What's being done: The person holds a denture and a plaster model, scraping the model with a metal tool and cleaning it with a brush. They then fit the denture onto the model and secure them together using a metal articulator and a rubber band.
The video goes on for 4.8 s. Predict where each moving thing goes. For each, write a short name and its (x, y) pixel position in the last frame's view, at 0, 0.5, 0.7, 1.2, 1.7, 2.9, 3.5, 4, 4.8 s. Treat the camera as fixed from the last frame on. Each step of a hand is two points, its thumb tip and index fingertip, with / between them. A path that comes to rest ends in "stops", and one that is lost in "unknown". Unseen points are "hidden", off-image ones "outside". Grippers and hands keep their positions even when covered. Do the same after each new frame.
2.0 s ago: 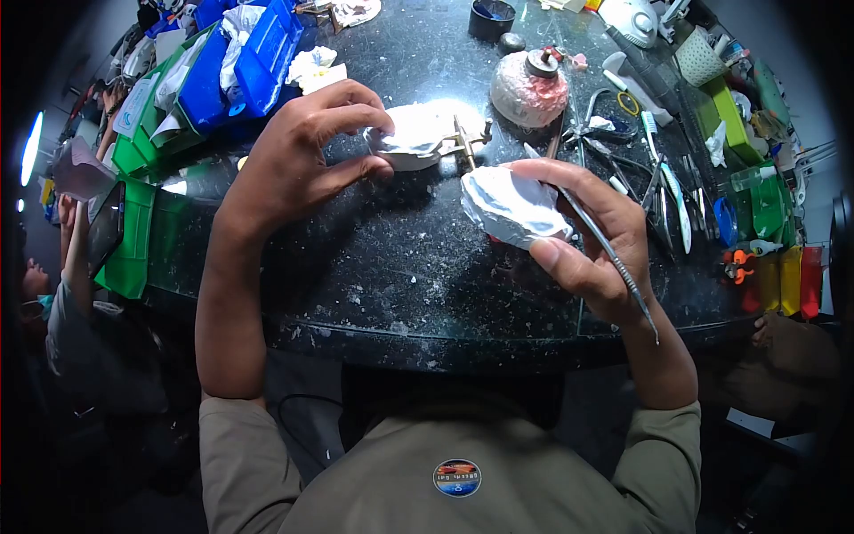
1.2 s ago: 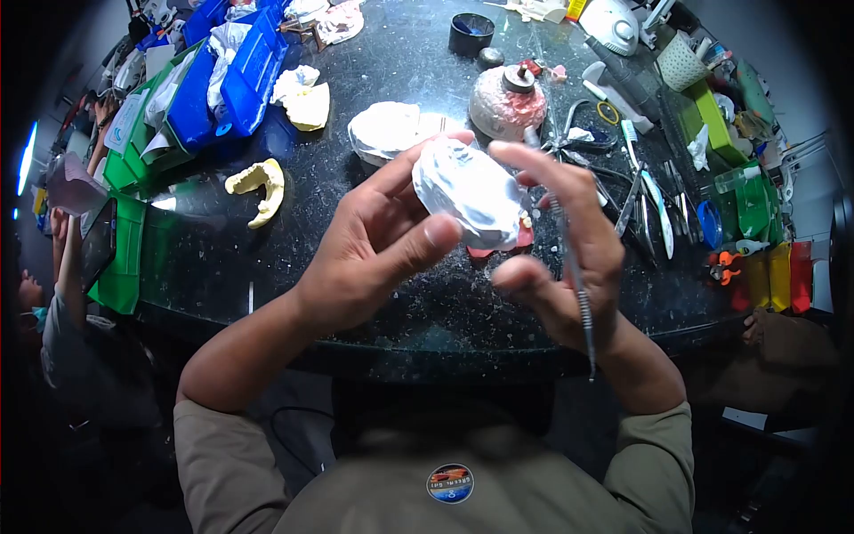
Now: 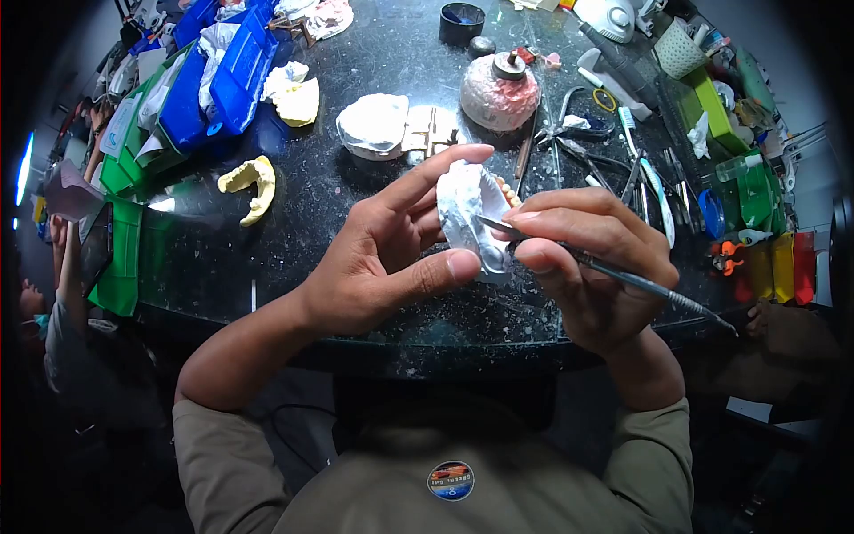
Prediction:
white plaster dental model: (474, 218) (472, 220) (476, 223) (475, 227) (478, 226) (431, 241) (406, 165) (412, 148) (407, 139)
metal scraping tool: (607, 268) (602, 277) (603, 280) (602, 286) (603, 284) (682, 244) (584, 152) hidden hidden
white and teal toothbrush: (649, 172) (649, 172) (649, 172) (649, 172) (649, 172) (649, 172) (649, 172) (649, 172) (685, 126)
left hand: (479, 269)/(482, 149) (476, 267)/(482, 153) (473, 271)/(486, 153) (471, 277)/(490, 155) (472, 275)/(490, 155) (460, 273)/(425, 117) (329, 118)/(420, 110) (338, 124)/(406, 98) (336, 121)/(409, 90)
right hand: (513, 257)/(524, 225) (505, 271)/(518, 236) (506, 278)/(518, 238) (516, 298)/(518, 244) (510, 293)/(515, 245) (723, 364)/(671, 195) (580, 151)/(589, 140) (644, 160)/(652, 160) (692, 119)/(677, 101)

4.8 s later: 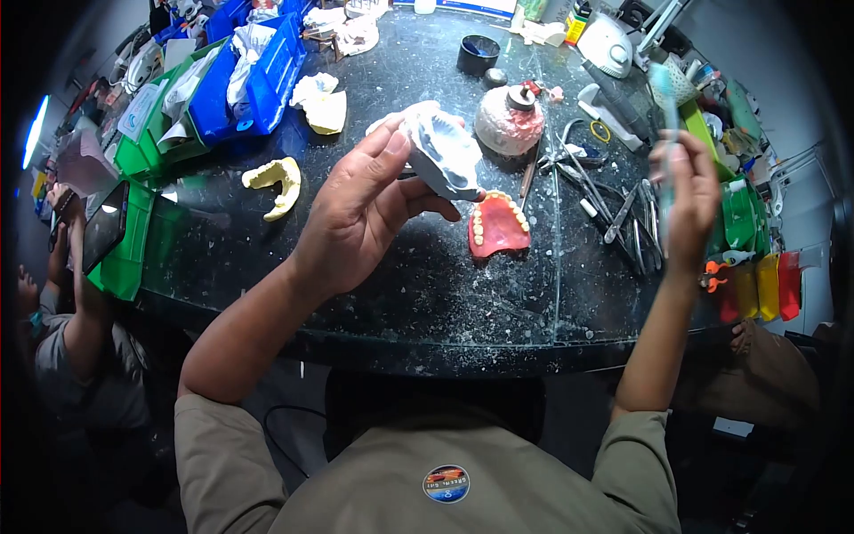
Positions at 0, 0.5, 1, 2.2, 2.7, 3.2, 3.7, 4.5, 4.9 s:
white plaster dental model: (442, 154) (344, 98) (428, 149) (451, 189) (462, 195) (474, 199) (476, 200) (470, 210) (461, 216)
pink upper denture: (498, 224) (498, 224) (496, 220) (533, 195) (516, 197) (505, 202) (504, 202) (474, 179) (462, 184)
white and teal toothbrush: (669, 154) (603, 150) (644, 205) stops
left hand: (388, 130)/(444, 112) (293, 81)/(340, 54) (362, 114)/(420, 109) (429, 169)/(452, 145) (453, 190)/(462, 148) (466, 214)/(474, 146) (474, 224)/(475, 152) (414, 160)/(479, 165) (404, 148)/(481, 179)
right hand: (676, 148)/(664, 133) (610, 162)/(604, 163) (476, 248)/(511, 184) (576, 192)/(511, 161) (519, 234)/(528, 153) (508, 245)/(526, 158) (505, 243)/(525, 160) (519, 215)/(522, 141) (491, 246)/(503, 171)

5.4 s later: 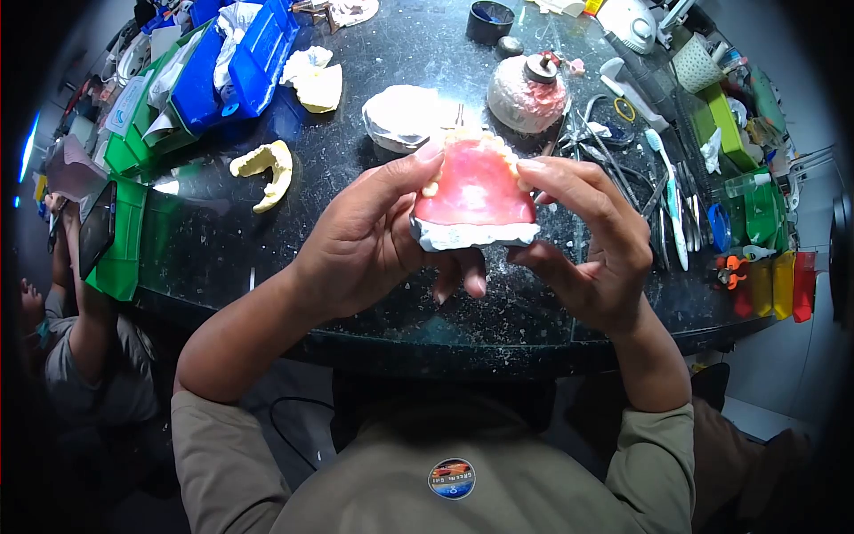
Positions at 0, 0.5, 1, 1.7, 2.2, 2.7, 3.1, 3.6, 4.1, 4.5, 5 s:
white plaster dental model: (474, 220) (475, 230) (478, 237) (475, 232) (475, 235) (478, 239) (481, 232) (479, 235) (477, 213) (482, 221) (483, 203)
pink upper denture: (474, 180) (477, 185) (476, 191) (477, 185) (475, 187) (477, 189) (480, 186) (479, 188) (495, 186) (506, 199) (613, 155)
left hand: (412, 141)/(496, 181) (420, 135)/(483, 166) (424, 149)/(478, 150) (418, 147)/(484, 180) (425, 144)/(482, 162) (430, 150)/(484, 153) (424, 152)/(486, 176) (422, 148)/(484, 177) (456, 174)/(486, 146) (491, 277)/(505, 156) (477, 265)/(490, 142)
right hand: (510, 260)/(527, 175) (516, 259)/(527, 183) (521, 258)/(529, 186) (514, 263)/(540, 180) (515, 266)/(539, 180) (517, 264)/(541, 179) (522, 250)/(538, 174) (517, 256)/(539, 176) (493, 255)/(526, 151) (496, 246)/(524, 167) (666, 155)/(604, 113)

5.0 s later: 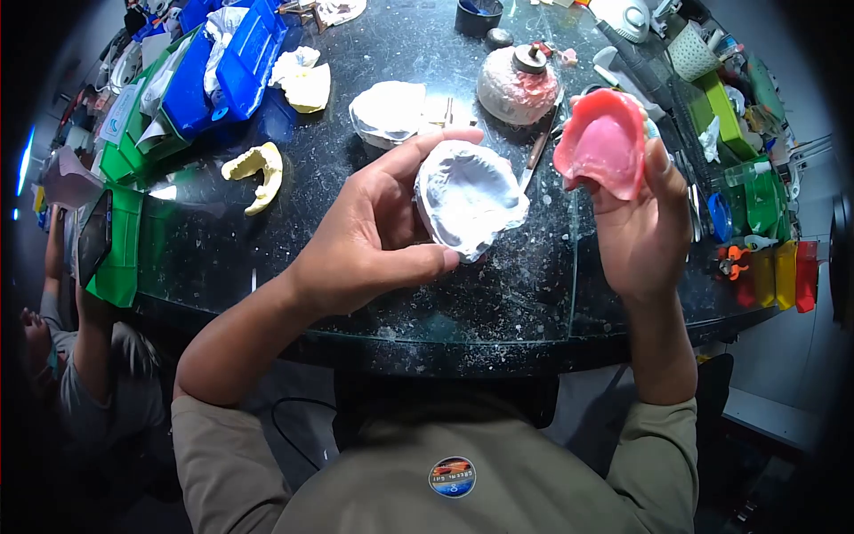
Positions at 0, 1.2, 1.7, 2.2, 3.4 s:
white plaster dental model: (468, 198) (472, 228) stops
pink upper denture: (604, 144) (591, 154) (592, 159) (554, 158) (541, 187)
metal articulator with plaster cast: (403, 113) (403, 113) (403, 113) (403, 113) (447, 156)
left hand: (464, 262)/(477, 135) (451, 278)/(479, 179) (405, 160)/(376, 72) (532, 288)/(537, 178) (459, 231)/(437, 72)
right hand: (660, 142)/(595, 101) (651, 142)/(569, 111) (647, 147)/(559, 118) (622, 156)/(551, 120) (526, 246)/(587, 111)

